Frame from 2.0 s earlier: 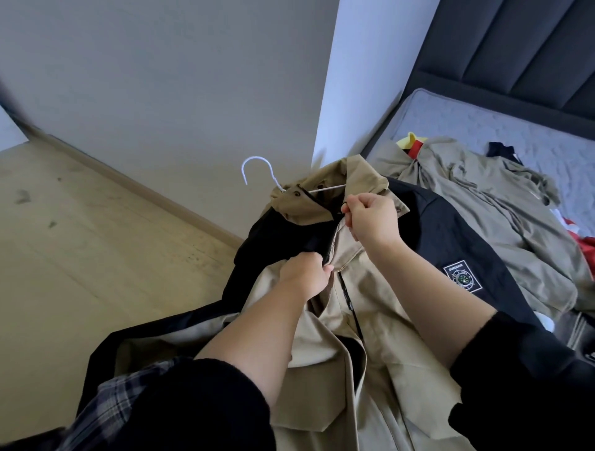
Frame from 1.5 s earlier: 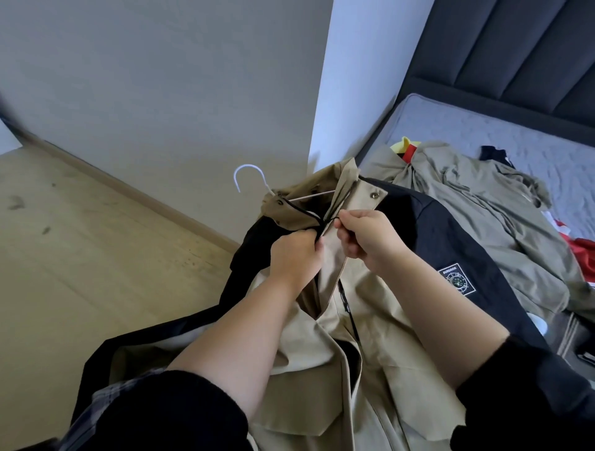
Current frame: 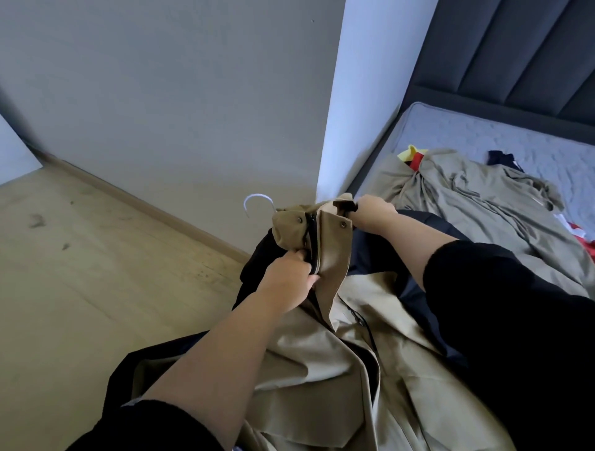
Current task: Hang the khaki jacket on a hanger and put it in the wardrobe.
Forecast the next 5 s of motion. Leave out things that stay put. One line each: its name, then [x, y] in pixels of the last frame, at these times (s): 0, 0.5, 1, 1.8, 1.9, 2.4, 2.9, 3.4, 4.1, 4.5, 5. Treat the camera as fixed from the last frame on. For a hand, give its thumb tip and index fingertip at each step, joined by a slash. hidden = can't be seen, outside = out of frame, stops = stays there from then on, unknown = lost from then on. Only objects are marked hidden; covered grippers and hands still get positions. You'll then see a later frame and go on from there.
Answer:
khaki and black jacket: [339, 335] [318, 297] [159, 171] hidden hidden outside outside outside outside outside outside
white wire hanger: [275, 209] [262, 106] hidden hidden hidden hidden hidden hidden hidden hidden hidden
left hand: [316, 269]/[302, 266] [211, 170]/[210, 156] unknown
right hand: [350, 209]/[356, 217] [361, 118]/[359, 135] outside unknown

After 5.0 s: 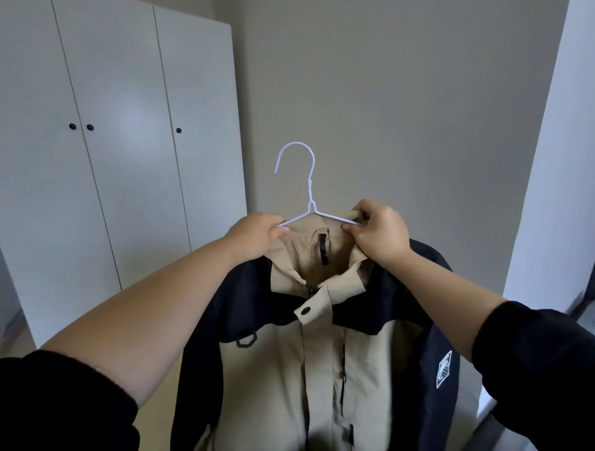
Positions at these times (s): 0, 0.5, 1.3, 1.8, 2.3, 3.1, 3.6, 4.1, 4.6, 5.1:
khaki and black jacket: [318, 349] [264, 372] [233, 348] [199, 287] [163, 201] [106, 161] [69, 164] [28, 156] [23, 164] [43, 162]
white wire hanger: [311, 205] [279, 200] [215, 205] [185, 212] [157, 158] [96, 112] [63, 127] [39, 126] [37, 136] [67, 132]
white middle wardrobe door: [130, 158] [130, 158] [130, 158] [130, 158] [130, 158] [130, 158] [130, 158] [130, 158] [150, 142] [141, 128]
left hand: [283, 226]/[271, 236] [242, 216]/[247, 209] [181, 224]/[182, 229] [166, 224]/[163, 228] [139, 161]/[138, 172] [94, 118]/[87, 122] [62, 130]/[53, 126] [37, 134]/[27, 128] [33, 143]/[24, 138] [61, 137]/[50, 132]
right hand: [346, 222]/[352, 218] [348, 217]/[354, 233] [263, 228]/[266, 223] [217, 220]/[221, 220] [191, 166]/[191, 163] [124, 124]/[131, 119] [89, 133]/[93, 136] [88, 131]/[90, 124] [90, 130]/[90, 130] [100, 122]/[102, 124]

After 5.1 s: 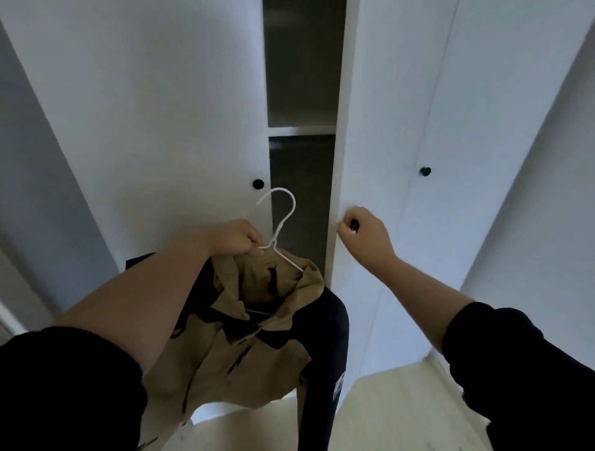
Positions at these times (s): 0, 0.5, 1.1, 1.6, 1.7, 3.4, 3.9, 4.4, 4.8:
khaki and black jacket: [246, 349] [378, 415] outside [375, 384] [364, 357] [254, 439] outside [196, 378] [241, 296]
white wire hanger: [273, 242] [373, 261] [386, 270] [359, 236] [352, 226] [198, 286] [143, 287] [176, 243] [194, 213]
white middle wardrobe door: [381, 191] [515, 208] [496, 212] stops
white left wardrobe door: [172, 163] [172, 163] [172, 163] [172, 163] [172, 163] [82, 256] [67, 256] [6, 240] [6, 240]
left hand: [261, 251]/[248, 255] [359, 277]/[352, 282] [374, 281]/[368, 292] [334, 256]/[338, 245] [320, 247]/[321, 239] [62, 406]/[83, 392] [47, 394]/[54, 381] [151, 268]/[157, 267] [191, 209]/[200, 214]
right hand: [341, 222]/[345, 229] [477, 252]/[483, 259] [447, 305]/[451, 329] [396, 264]/[408, 271] [381, 251]/[394, 256] [229, 316]/[238, 327] [166, 320]/[172, 323] [200, 282]/[194, 281] [232, 243]/[226, 244]

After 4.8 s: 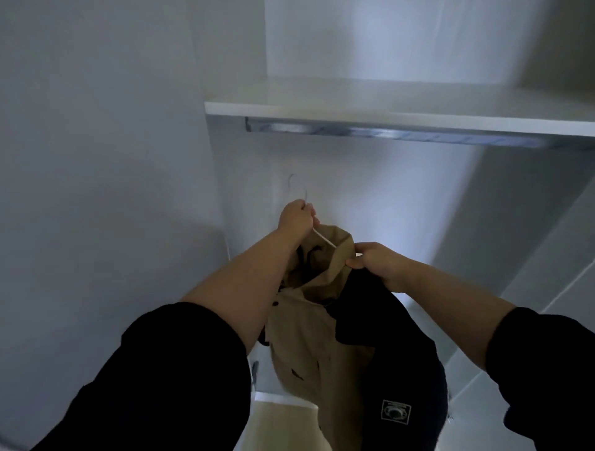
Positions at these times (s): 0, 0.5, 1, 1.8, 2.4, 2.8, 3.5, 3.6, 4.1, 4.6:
khaki and black jacket: [353, 344] [332, 279] [288, 264] [268, 249] [272, 248] [291, 267] [273, 329] [273, 329] hidden hidden
white wire hanger: [308, 212] [315, 185] [301, 169] [275, 148] [271, 164] [273, 165] [273, 165] [273, 165] hidden hidden
left hand: [304, 206]/[314, 215] [291, 217]/[295, 222] [297, 214]/[288, 217] [259, 185]/[256, 196] [261, 202]/[260, 203] [313, 216]/[308, 188] outside/[519, 415] outside unknown
right hand: [348, 262]/[339, 261] [333, 210]/[327, 210] [291, 193]/[287, 192] [275, 170]/[271, 174] [294, 190]/[292, 191] [355, 214]/[351, 194] outside outside unknown

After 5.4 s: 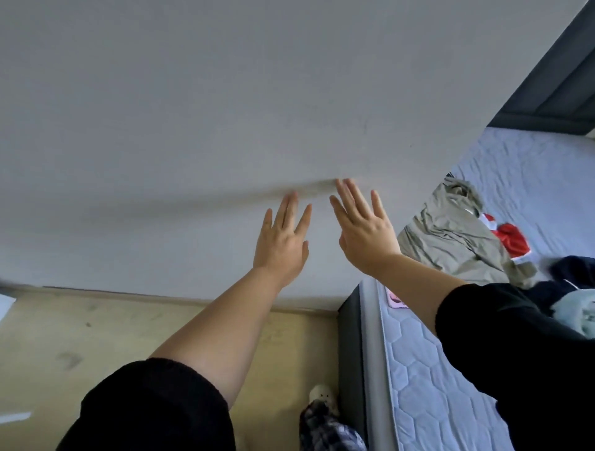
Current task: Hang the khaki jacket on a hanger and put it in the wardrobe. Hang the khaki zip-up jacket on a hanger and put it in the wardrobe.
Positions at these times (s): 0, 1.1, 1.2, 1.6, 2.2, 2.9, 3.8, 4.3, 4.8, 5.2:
khaki zip-up jacket: [456, 237] [456, 237] [456, 237] [456, 237] [446, 241] [433, 265] [424, 309] [414, 308] [411, 321] [408, 314]
left hand: [306, 237]/[305, 200] [406, 308]/[402, 288] [414, 314]/[410, 293] [412, 328]/[405, 307] [406, 327]/[401, 308] [398, 314]/[398, 309] [393, 311]/[385, 305] [374, 323]/[378, 319] [364, 317]/[364, 316] [388, 312]/[365, 295]
right hand: [349, 229]/[338, 193] [436, 296]/[436, 274] [440, 302]/[440, 282] [434, 291]/[436, 276] [433, 279]/[431, 279] [434, 311]/[427, 298] [415, 343]/[416, 349] [415, 294]/[428, 280] [394, 312]/[393, 314] [416, 294]/[426, 286]

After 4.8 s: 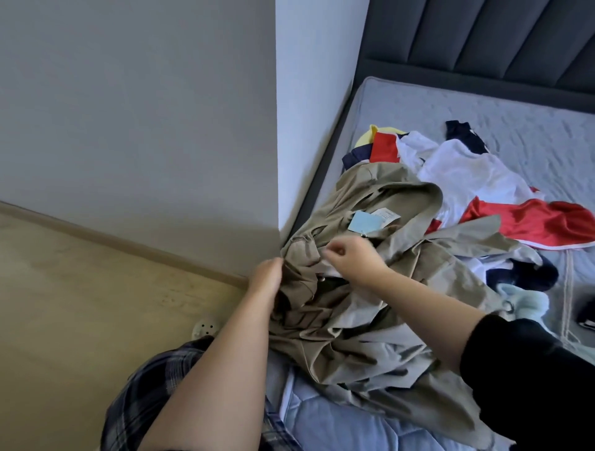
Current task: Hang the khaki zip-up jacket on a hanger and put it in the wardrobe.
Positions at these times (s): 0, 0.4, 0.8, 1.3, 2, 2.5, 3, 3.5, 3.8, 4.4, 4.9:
khaki zip-up jacket: [372, 302] [372, 291] [364, 288] [364, 292] [376, 308] [433, 393] [526, 417] [578, 219] [510, 172] [400, 365] [364, 330]
left hand: [280, 260]/[286, 264] [320, 256]/[292, 229] [324, 269]/[324, 265] [261, 265]/[241, 258] [319, 265]/[328, 259] [309, 231]/[323, 233] [239, 75]/[244, 81] outside unknown
right hand: [325, 252]/[326, 258] [379, 245]/[403, 243] [360, 244]/[389, 247] [416, 254]/[414, 252] [387, 280]/[383, 273] [463, 264]/[455, 258] [561, 110]/[546, 87] outside unknown

